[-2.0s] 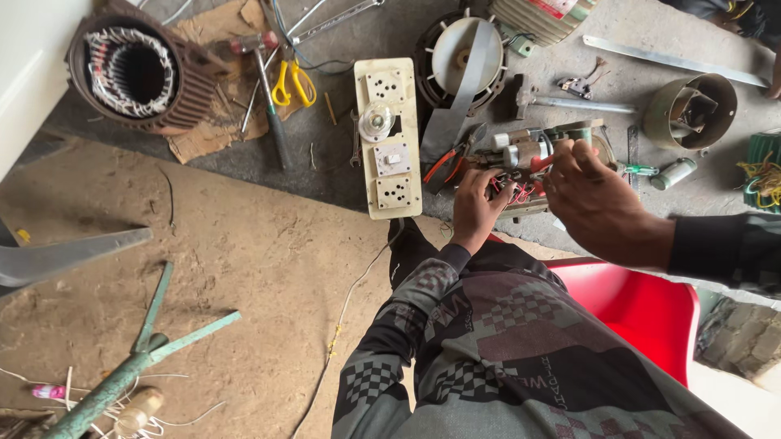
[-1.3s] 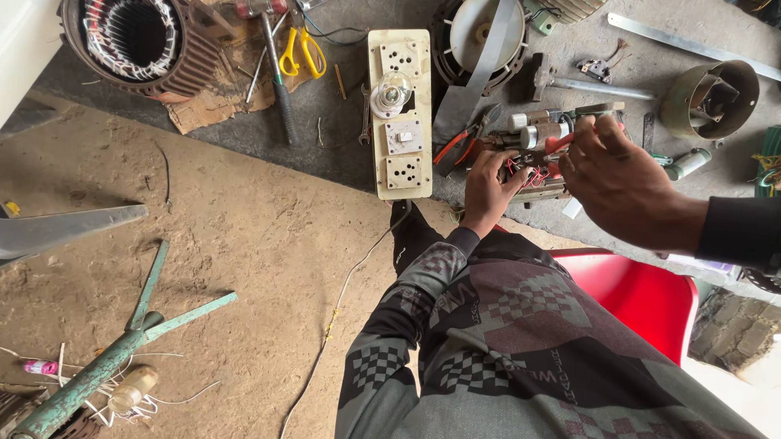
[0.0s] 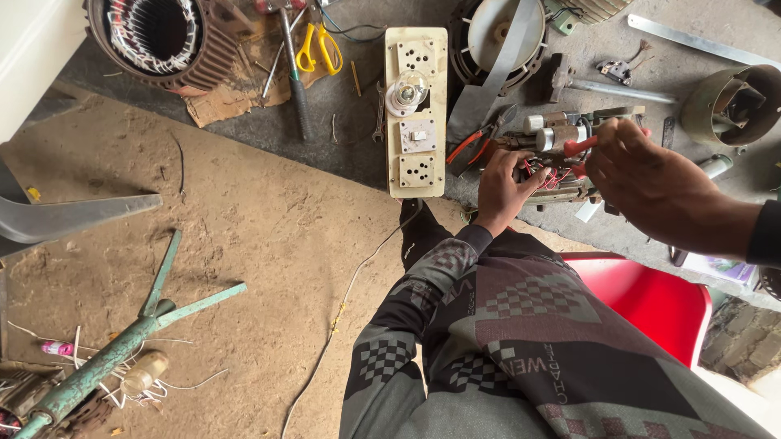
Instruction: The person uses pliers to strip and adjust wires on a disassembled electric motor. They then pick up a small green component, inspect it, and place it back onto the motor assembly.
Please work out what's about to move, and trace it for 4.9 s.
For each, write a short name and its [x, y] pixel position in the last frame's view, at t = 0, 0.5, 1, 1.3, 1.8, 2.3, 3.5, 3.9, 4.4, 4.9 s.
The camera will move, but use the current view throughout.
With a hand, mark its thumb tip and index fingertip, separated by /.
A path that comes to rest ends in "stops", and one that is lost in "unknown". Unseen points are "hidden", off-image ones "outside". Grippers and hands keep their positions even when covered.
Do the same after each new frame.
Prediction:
right hand: [618, 168]/[577, 141] [613, 165]/[574, 147] [615, 197]/[588, 157] [620, 176]/[579, 142] [624, 167]/[577, 144] [587, 181]/[579, 164] [617, 181]/[587, 159] [606, 188]/[603, 173] [620, 178]/[590, 145] [603, 190]/[601, 182]

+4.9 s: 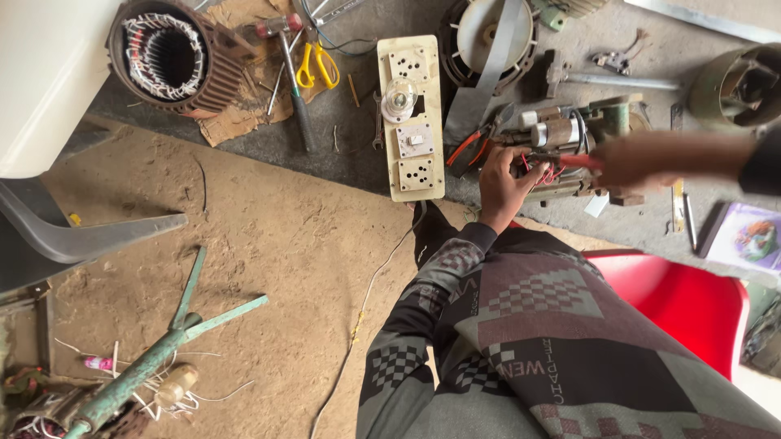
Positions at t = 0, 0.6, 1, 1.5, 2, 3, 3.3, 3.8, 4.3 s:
red-handled pliers: [576, 161] [573, 145] [571, 147] [571, 153] [579, 143] [578, 161] [631, 177] [646, 169] [639, 157]
bunch of red motor wires: [536, 169] [540, 168] [540, 169] [537, 168] [543, 168] [537, 172] [545, 166] [551, 166] [557, 165]
left hand: [545, 166]/[526, 156] [548, 163]/[527, 156] [547, 166]/[526, 157] [546, 166]/[526, 156] [549, 164]/[528, 156] [542, 169]/[525, 153] [552, 164]/[537, 145] [555, 165]/[544, 149] [554, 160]/[556, 148]
right hand: [605, 181]/[605, 173] [620, 174]/[596, 136] [612, 175]/[586, 142] [584, 176]/[590, 166] [627, 170]/[603, 138] [614, 179]/[612, 175] [662, 204]/[636, 175] [670, 194]/[629, 172] [667, 189]/[635, 166]

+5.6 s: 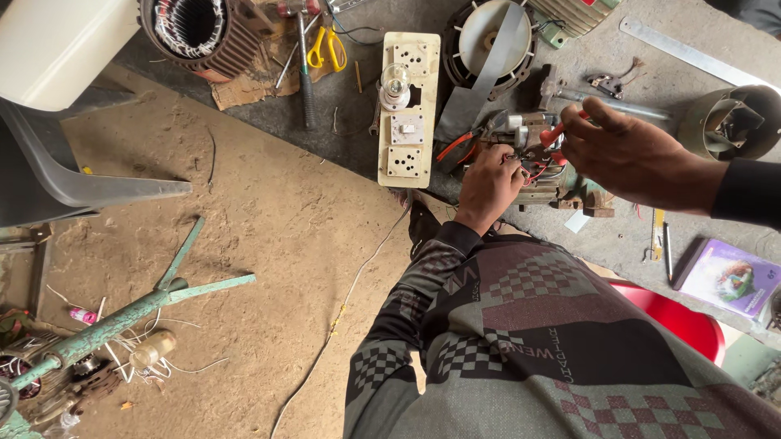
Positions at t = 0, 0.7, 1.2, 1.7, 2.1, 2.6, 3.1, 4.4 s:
right hand: [606, 138]/[557, 130] [609, 176]/[567, 151] [598, 156]/[565, 140] [600, 176]/[579, 157] [604, 175]/[562, 155] [602, 160]/[570, 143] [592, 175]/[567, 157] [598, 168]/[584, 152]

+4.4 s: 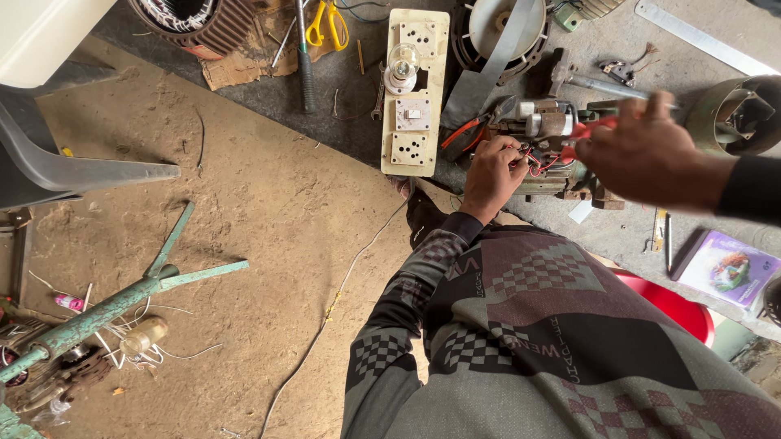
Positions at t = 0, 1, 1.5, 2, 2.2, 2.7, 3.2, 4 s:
right hand: [616, 158]/[600, 142] [624, 151]/[583, 134] [601, 168]/[588, 151] [621, 156]/[574, 134] [619, 154]/[580, 134] [610, 169]/[593, 151] [620, 162]/[578, 138] [606, 168]/[633, 153]

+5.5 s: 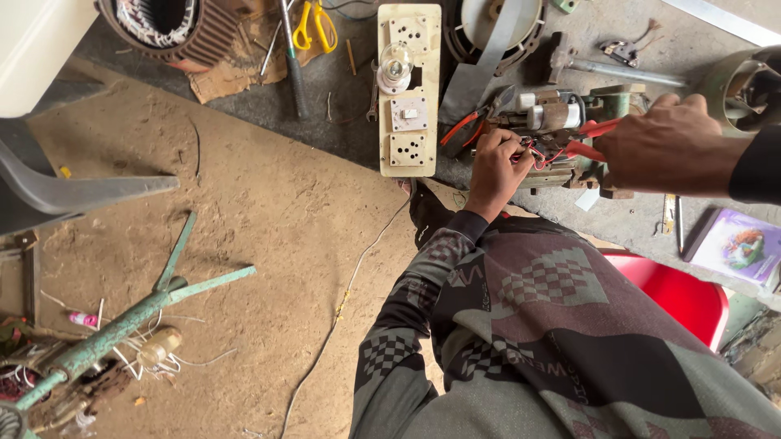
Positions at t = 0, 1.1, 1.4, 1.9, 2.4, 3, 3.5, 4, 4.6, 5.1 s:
red-handled pliers: [582, 139] [575, 131] [580, 132] [577, 133] [578, 134] [574, 127] [574, 130] [597, 157] [651, 199] [647, 176]
bunch of red motor wires: [542, 154] [542, 152] [544, 153] [544, 152] [541, 154] [539, 149] [537, 149] [524, 150] [553, 145] [539, 151]
left hand: [528, 153]/[520, 155] [528, 152]/[519, 153] [529, 151]/[520, 154] [530, 151]/[520, 153] [528, 152]/[519, 153] [526, 149]/[517, 150] [529, 152]/[520, 154] [511, 167]/[516, 134] [534, 147]/[534, 127] [521, 152]/[519, 132]
right hand: [606, 161]/[584, 150] [638, 135]/[606, 118] [629, 144]/[609, 118] [630, 141]/[611, 122] [610, 161]/[583, 134] [615, 145]/[595, 120] [610, 145]/[618, 131] [649, 191]/[640, 177] [636, 220]/[645, 208] [609, 196]/[631, 184]

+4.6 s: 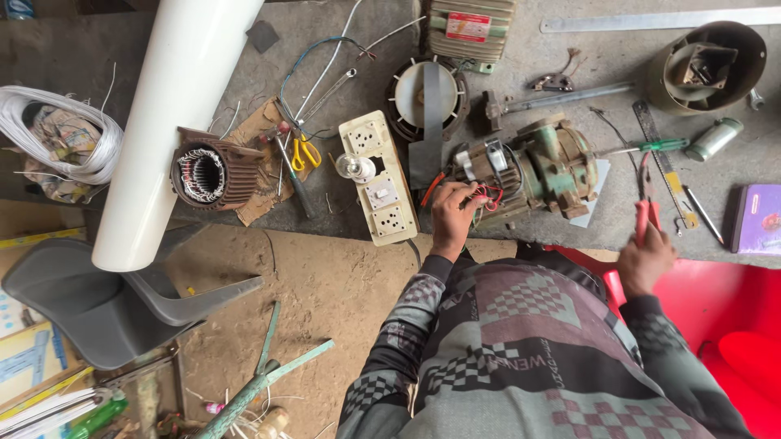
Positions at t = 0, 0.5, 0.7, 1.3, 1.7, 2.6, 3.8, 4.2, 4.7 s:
red-handled pliers: [646, 205] [630, 184] [639, 181] stops
small square green terminal cover: [708, 66] [708, 66] [708, 66] [708, 66] [708, 66] [743, 56] [614, 211] [601, 222] [628, 234]
left hand: [483, 198]/[474, 183] [476, 204]/[471, 188] [484, 198]/[471, 195] [472, 197]/[471, 188] [471, 183]/[457, 188] [549, 184]/[534, 172] [582, 193]/[611, 168] [561, 194]/[606, 185] [603, 196]/[646, 209]
right hand: [636, 230]/[641, 216] [598, 214]/[617, 197] [598, 202]/[608, 188] [483, 212]/[483, 197] [601, 154]/[610, 138] [714, 87]/[764, 30] [631, 248]/[616, 222] [666, 217]/[673, 200] [707, 195]/[714, 195]

